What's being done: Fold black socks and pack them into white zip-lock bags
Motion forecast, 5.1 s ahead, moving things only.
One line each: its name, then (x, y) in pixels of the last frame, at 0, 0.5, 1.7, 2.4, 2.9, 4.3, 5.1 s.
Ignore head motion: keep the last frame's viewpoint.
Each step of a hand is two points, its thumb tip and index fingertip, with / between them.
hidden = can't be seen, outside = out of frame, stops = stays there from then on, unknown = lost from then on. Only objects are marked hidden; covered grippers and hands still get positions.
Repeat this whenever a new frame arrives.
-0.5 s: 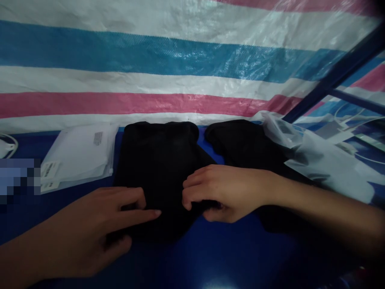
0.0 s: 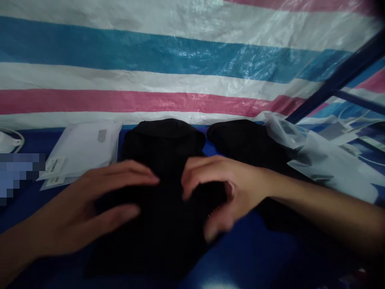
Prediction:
black fabric piece with orange logo: (161, 197) (165, 200) (177, 209) (178, 206) (177, 207) (162, 196) (159, 194)
right hand: (204, 237)/(186, 206) (182, 201)/(164, 169) (161, 149)/(157, 147) (134, 141)/(146, 133) (118, 134)/(122, 143) (173, 153)/(176, 135) (169, 150)/(182, 142)

